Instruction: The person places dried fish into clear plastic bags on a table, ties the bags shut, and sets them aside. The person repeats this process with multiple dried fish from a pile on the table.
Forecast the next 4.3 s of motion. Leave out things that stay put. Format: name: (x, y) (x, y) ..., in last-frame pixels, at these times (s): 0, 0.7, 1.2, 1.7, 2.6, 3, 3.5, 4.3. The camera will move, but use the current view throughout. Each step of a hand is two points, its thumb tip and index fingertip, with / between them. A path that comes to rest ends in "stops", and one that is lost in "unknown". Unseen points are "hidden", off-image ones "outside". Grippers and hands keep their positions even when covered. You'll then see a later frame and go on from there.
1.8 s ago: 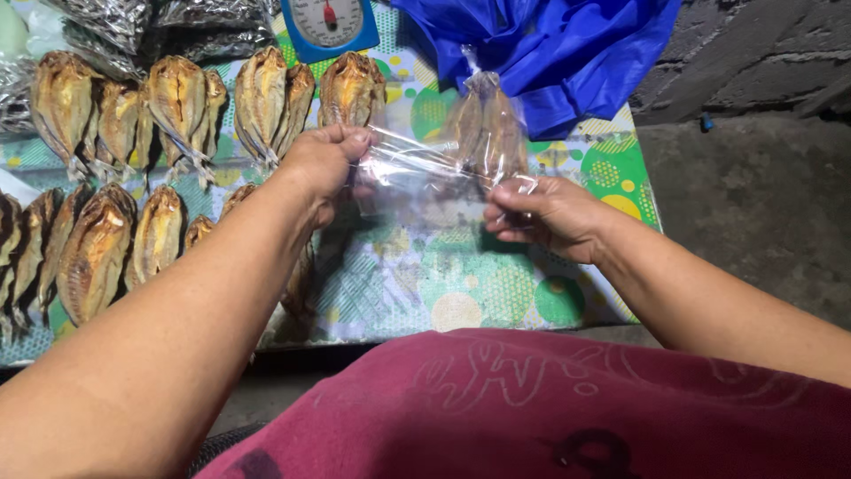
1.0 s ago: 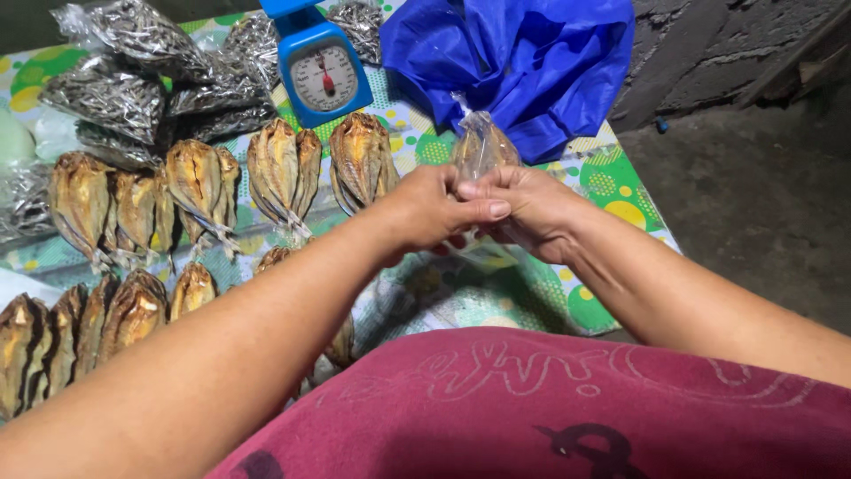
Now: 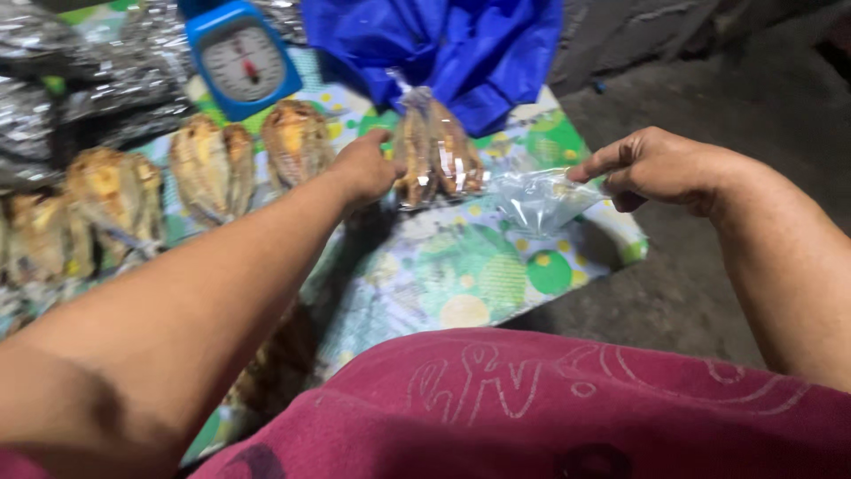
clear plastic bag: (543, 201) (606, 187) (588, 157) (551, 92) (358, 258) (347, 154) (314, 270) (331, 244)
knotted bag of dried fish: (433, 149) (492, 167) (462, 169) (462, 182) (343, 266) stops
split dried fish: (223, 391) (223, 391) (223, 391) (223, 391) (223, 391) (180, 374) outside (278, 273)
left hand: (402, 167)/(389, 132) (440, 199)/(457, 149) (461, 164)/(431, 144) (447, 187)/(432, 176) (278, 335)/(211, 324) (281, 321)/(259, 304) (209, 297)/(220, 282) (323, 258)/(338, 251)
right hand: (605, 190)/(571, 182) (649, 187)/(623, 176) (633, 161)/(610, 143) (588, 120)/(591, 70) (385, 239)/(357, 196) (398, 146)/(350, 77) (334, 276)/(269, 222) (288, 336)/(215, 289)

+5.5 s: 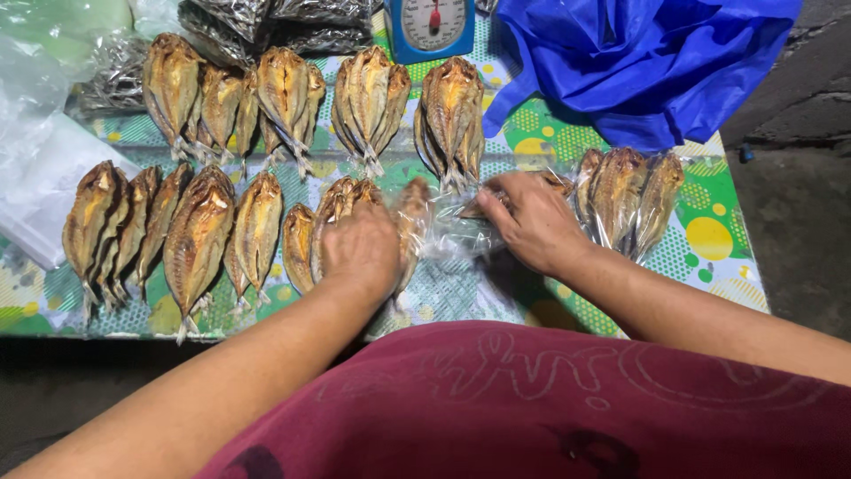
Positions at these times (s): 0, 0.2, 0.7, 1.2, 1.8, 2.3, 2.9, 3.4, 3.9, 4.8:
clear plastic bag: (476, 213) (517, 185) (526, 193) (525, 194) (540, 190) (527, 209) (525, 226) (505, 205) (514, 208) (524, 185)
split dried fish: (519, 190) (522, 187) (533, 192) (525, 190) (540, 188) (523, 197) (533, 194) (520, 181) (517, 190) hidden
split dried fish: (410, 226) (410, 230) (323, 218) (442, 233) (464, 224) (528, 222) (536, 227) (513, 207) (525, 214) hidden
split dried fish: (366, 197) (366, 197) (366, 197) (366, 197) (366, 197) (366, 197) (366, 197) (366, 197) (366, 197) (366, 235)
left hand: (396, 255)/(371, 223) (395, 249)/(378, 220) (303, 203)/(314, 206) (439, 237)/(450, 232) (432, 216)/(442, 206) (471, 241)/(479, 228) (490, 247)/(496, 233) (451, 207)/(456, 209) (467, 218)/(461, 204) (347, 260)/(332, 247)
right hand: (481, 197)/(490, 186) (427, 226)/(422, 186) (472, 223)/(444, 206) (447, 249)/(414, 191) (468, 243)/(440, 176) (446, 269)/(407, 208) (544, 261)/(551, 231) (519, 254)/(520, 232) (535, 254)/(539, 241) (443, 219)/(449, 183)

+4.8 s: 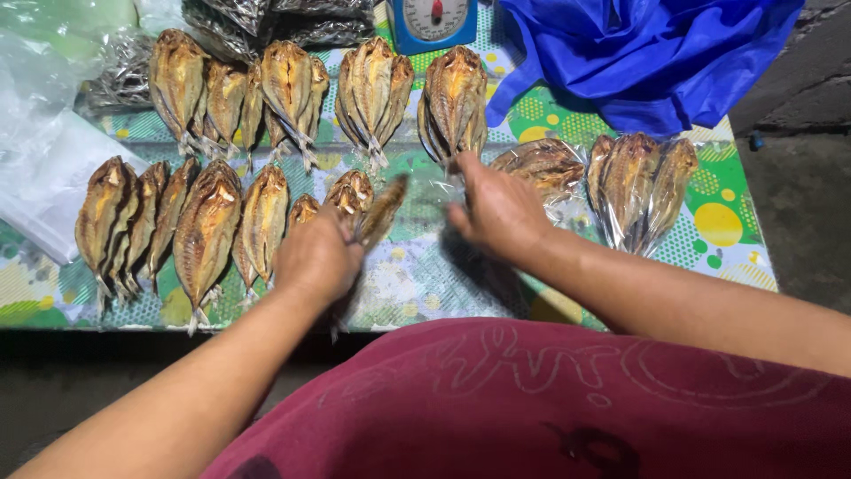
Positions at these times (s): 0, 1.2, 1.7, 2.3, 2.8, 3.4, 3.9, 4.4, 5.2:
clear plastic bag: (532, 173) (515, 187) (526, 177) (504, 185) (533, 173) (537, 175) (545, 180) (480, 173) (509, 178)
split dried fish: (375, 222) (511, 209) hidden hidden hidden hidden hidden hidden hidden
split dried fish: (347, 206) (347, 206) (347, 206) (332, 240) (362, 234) (472, 228) (551, 206) hidden hidden
small split dried fish: (303, 216) (303, 216) (303, 216) (303, 216) (303, 216) (303, 216) (303, 216) (303, 216) (300, 234)
left hand: (354, 249)/(339, 236) (471, 233)/(484, 222) (449, 217)/(450, 212) (346, 284)/(303, 241) (340, 253)/(334, 235) (451, 214)/(465, 209) (486, 225)/(491, 205) (441, 205)/(445, 194) (319, 261)/(292, 237)
right hand: (450, 207)/(456, 171) (501, 201)/(509, 170) (519, 237)/(523, 212) (490, 188)/(510, 170) (463, 221)/(467, 209) (476, 232)/(460, 192) (487, 229)/(458, 170) (469, 189)/(460, 128) (456, 197)/(453, 155)

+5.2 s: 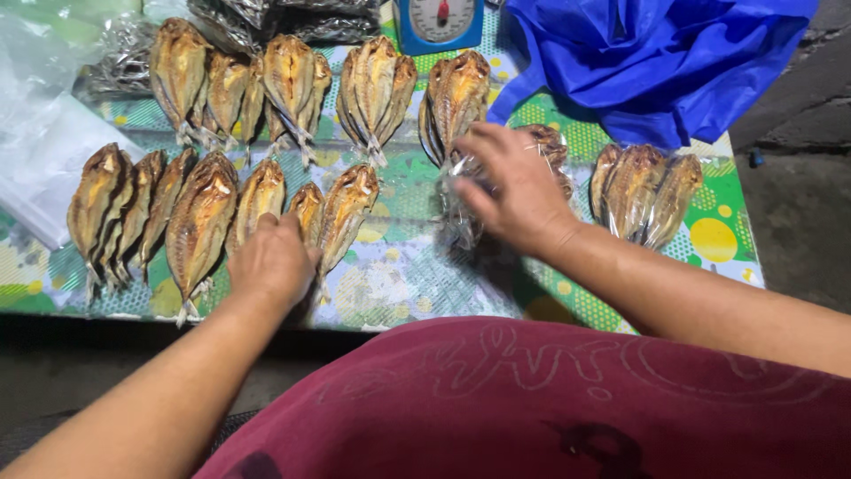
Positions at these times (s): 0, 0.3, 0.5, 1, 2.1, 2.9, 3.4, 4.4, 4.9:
clear plastic bag: (512, 173) (515, 168) (513, 164) (516, 167) (520, 164) (514, 164) (516, 168) (513, 169) (481, 173)
small split dried fish: (304, 220) (305, 207) (334, 227) (367, 235) (487, 193) hidden hidden hidden hidden
split dried fish: (344, 217) (344, 217) (344, 217) (344, 217) (344, 217) (334, 215) (364, 232) (517, 156) (500, 150)
left hand: (319, 251)/(293, 225) (300, 237)/(290, 228) (333, 228)/(332, 221) (342, 274)/(319, 235) (460, 218)/(464, 219) (325, 254)/(280, 228) (332, 276)/(334, 275) (427, 149)/(436, 162) (446, 127)/(443, 132)
right hand: (459, 190)/(458, 148) (447, 227)/(444, 207) (468, 221)/(464, 201) (480, 220)/(449, 170) (465, 229)/(440, 180) (480, 215)/(444, 158) (477, 219)/(442, 155) (450, 232)/(420, 154) (511, 169)/(483, 91)

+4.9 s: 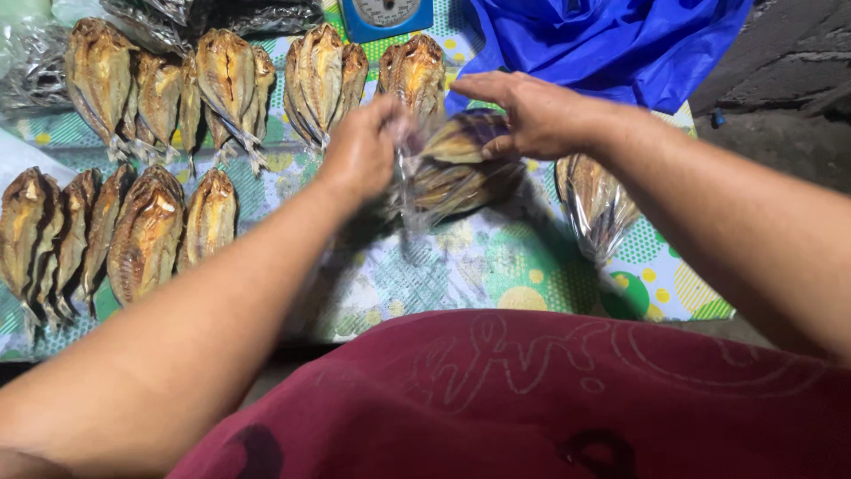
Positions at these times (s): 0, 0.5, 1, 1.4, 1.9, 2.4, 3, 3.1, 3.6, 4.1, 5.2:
clear plastic bag: (455, 166) (449, 194) (476, 202) (501, 208) (505, 193) (499, 187) (524, 190) (527, 183) (530, 187) (543, 188) (575, 190)
left hand: (415, 122)/(413, 129) (352, 46)/(356, 47) (468, 114)/(458, 116) (487, 109)/(472, 99) (513, 101)/(503, 88) (556, 20)/(542, 31) (582, 47)/(571, 50) (593, 24)/(589, 27) (534, 148)/(502, 143) (597, 72)/(580, 76) (538, 73)/(527, 72)
right hand: (484, 160)/(449, 84) (465, 184)/(453, 167) (501, 160)/(474, 150) (511, 151)/(496, 142) (541, 108)/(515, 113) (532, 97)/(499, 99) (512, 130)/(483, 107) (521, 93)/(472, 97) (518, 69)/(489, 47) (534, 122)/(496, 115) (546, 87)/(553, 125)

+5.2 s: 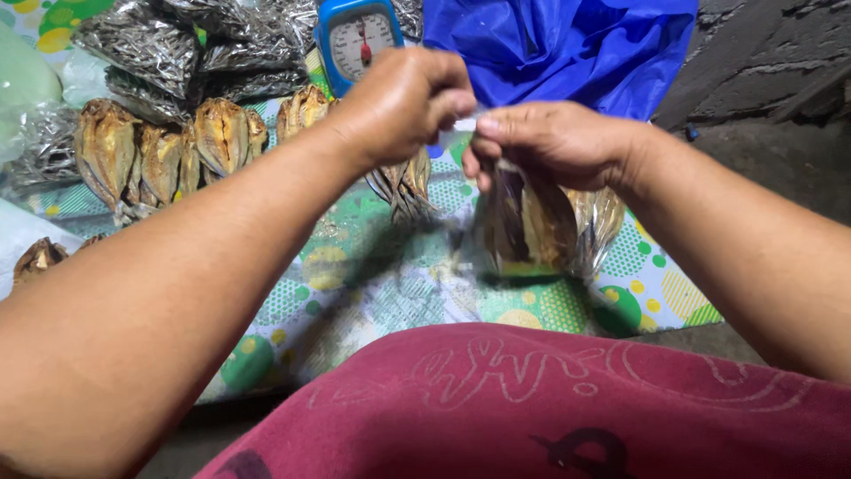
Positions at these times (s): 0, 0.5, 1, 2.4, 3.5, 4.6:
clear plastic bag: (523, 216) (505, 198) (485, 182) (482, 221) (467, 185) (454, 181)
left hand: (471, 105)/(462, 104) (458, 109)/(456, 127) (437, 161)/(450, 161) (480, 144)/(513, 131) (491, 91)/(476, 73) (477, 108)/(461, 114)
right hand: (481, 118)/(493, 154) (471, 120)/(466, 139) (476, 130)/(475, 111) (504, 177)/(496, 164) (503, 96)/(496, 94) (495, 108)/(482, 108)

